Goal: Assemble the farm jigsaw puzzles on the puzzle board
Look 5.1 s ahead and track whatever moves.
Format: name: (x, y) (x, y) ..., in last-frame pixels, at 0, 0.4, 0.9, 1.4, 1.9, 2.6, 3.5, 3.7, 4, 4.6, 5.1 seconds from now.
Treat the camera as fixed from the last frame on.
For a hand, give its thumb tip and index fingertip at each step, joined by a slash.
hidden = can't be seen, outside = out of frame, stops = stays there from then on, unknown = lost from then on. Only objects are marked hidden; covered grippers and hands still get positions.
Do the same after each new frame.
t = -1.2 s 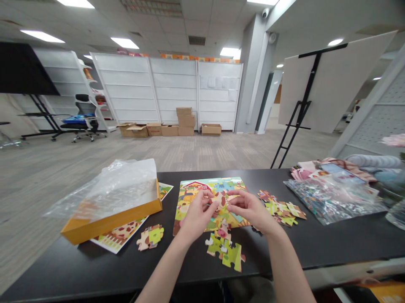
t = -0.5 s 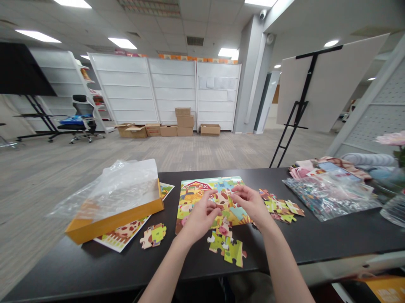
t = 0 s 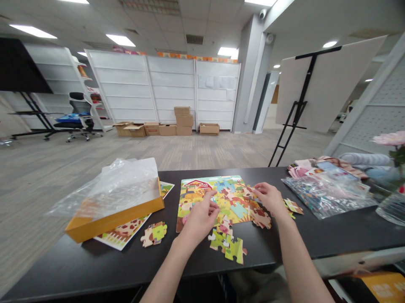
red barn door puzzle piece: hidden hidden hidden hidden hidden (263, 191) (213, 189) (206, 192) (196, 197) (184, 189) (186, 188)
left hand: (216, 210)/(218, 194) (220, 212)/(223, 200) (221, 211)/(224, 202) (221, 212)/(224, 205) (221, 212)/(223, 205) (216, 213)/(219, 208) (216, 201)/(208, 188) (208, 200)/(206, 188) (198, 205)/(197, 200) (184, 194)/(185, 185) (186, 194)/(187, 185)
right hand: (250, 189)/(253, 189) (252, 194)/(249, 193) (242, 195)/(246, 197) (244, 198)/(247, 196) (259, 190)/(257, 189) (265, 195)/(265, 190) (218, 191)/(224, 191) (212, 194)/(218, 195) (214, 197)/(217, 197) (221, 191)/(222, 192) (224, 192)/(224, 193)

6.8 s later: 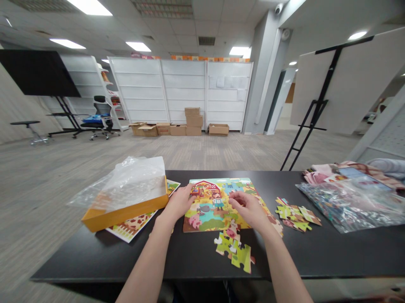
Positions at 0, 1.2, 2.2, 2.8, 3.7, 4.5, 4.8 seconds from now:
red barn door puzzle piece: (196, 191) (200, 194) (206, 195) stops
left hand: (193, 196)/(195, 187) (201, 199)/(201, 192) (206, 200)/(211, 198) (206, 201)/(210, 201) stops
right hand: (229, 200)/(228, 201) (228, 202)/(228, 206) (232, 199)/(231, 200) (247, 193)/(246, 194) (290, 218)/(291, 210) (282, 202)/(283, 201) (277, 199)/(282, 199)

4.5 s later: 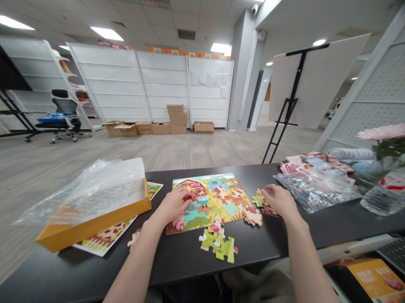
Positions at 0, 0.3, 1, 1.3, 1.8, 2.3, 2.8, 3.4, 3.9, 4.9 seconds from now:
red-striped barn roof puzzle piece: hidden hidden hidden (260, 187) (258, 183) (211, 192) (198, 192) (205, 196) (204, 191) (184, 190)
left hand: (190, 200)/(193, 200) (190, 201)/(193, 199) (189, 200)/(191, 199) (189, 200)/(191, 199) (191, 194)/(193, 192) (213, 198)/(210, 189) (191, 187)/(194, 186) (205, 195)/(203, 188) (204, 192)/(198, 184) (186, 189)/(187, 184)
right hand: (261, 193)/(263, 192) (258, 191)/(262, 190) (257, 193)/(259, 189) (257, 187)/(258, 183) (258, 177)/(262, 177) (215, 189)/(216, 188) (202, 192)/(205, 188) (209, 186)/(209, 189) (212, 187)/(213, 186) (216, 184)/(216, 185)

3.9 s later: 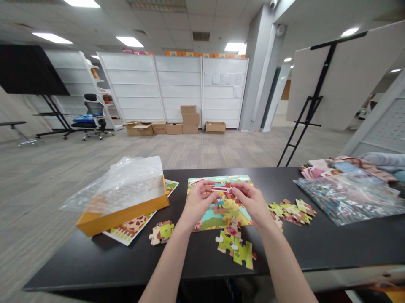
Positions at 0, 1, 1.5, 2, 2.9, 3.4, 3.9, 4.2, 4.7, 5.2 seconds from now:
red-striped barn roof puzzle piece: (221, 191) (200, 189) hidden hidden hidden hidden hidden hidden hidden hidden
left hand: (222, 192)/(215, 185) (201, 188)/(202, 183) (202, 192)/(206, 188) (209, 193)/(211, 189) (210, 195)/(211, 189) (209, 196)/(212, 191) (207, 196)/(211, 190) (207, 197)/(211, 190) (210, 193)/(211, 190) (215, 196)/(212, 191)
right hand: (230, 188)/(230, 187) (235, 185)/(233, 186) (234, 186)/(231, 187) (233, 187)/(231, 188) (230, 190)/(228, 190) (229, 191)/(228, 192) (228, 193)/(226, 194) (227, 194)/(225, 195) (225, 196)/(224, 198) (224, 198)/(221, 200)

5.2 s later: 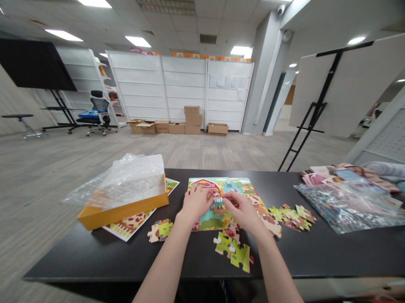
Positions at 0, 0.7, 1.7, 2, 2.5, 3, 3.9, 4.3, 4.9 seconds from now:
cream and brown puzzle piece: (273, 226) (273, 226) (273, 226) hidden hidden hidden (252, 231) (265, 244) (264, 246)
left hand: (215, 197)/(211, 192) (218, 200)/(211, 193) (215, 200)/(211, 191) (250, 254)/(247, 229) (244, 270)/(247, 244) (243, 242)/(245, 230) (245, 232)/(250, 219) (256, 240)/(267, 241) (256, 241)/(263, 241)
right hand: (224, 200)/(221, 202) (226, 203)/(224, 204) (270, 219)/(271, 214) (267, 226)/(267, 222) (272, 225)/(274, 220) (276, 214)/(281, 216) (292, 214)/(291, 212) (285, 214)/(284, 210) (287, 223)/(283, 220)

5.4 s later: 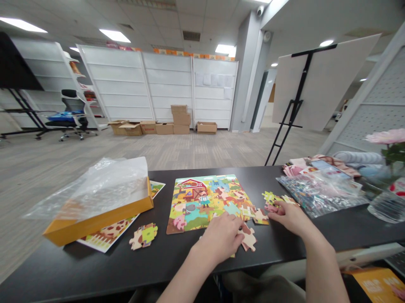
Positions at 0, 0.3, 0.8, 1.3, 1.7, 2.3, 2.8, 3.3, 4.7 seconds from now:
cream and brown puzzle piece: (248, 239) (248, 240) (253, 242) (251, 242) (239, 242) stops
pink pig puzzle piece: hidden hidden hidden (274, 203) (236, 196) (207, 200) (202, 203) (194, 204) (186, 226)
left hand: (242, 235)/(247, 234) (242, 235)/(246, 234) (247, 238)/(250, 235) (245, 236)/(247, 233) (232, 214)/(229, 199) (204, 197)/(204, 193) (200, 195)/(203, 196) (197, 201)/(197, 197) (190, 232)/(192, 221)
right hand: (270, 212)/(271, 207) (268, 211)/(268, 208) (265, 210)/(264, 205) (264, 204)/(270, 203) (242, 193)/(246, 195) (212, 195)/(216, 196) (207, 199)/(209, 198) (200, 205)/(199, 200) (198, 215)/(197, 216)

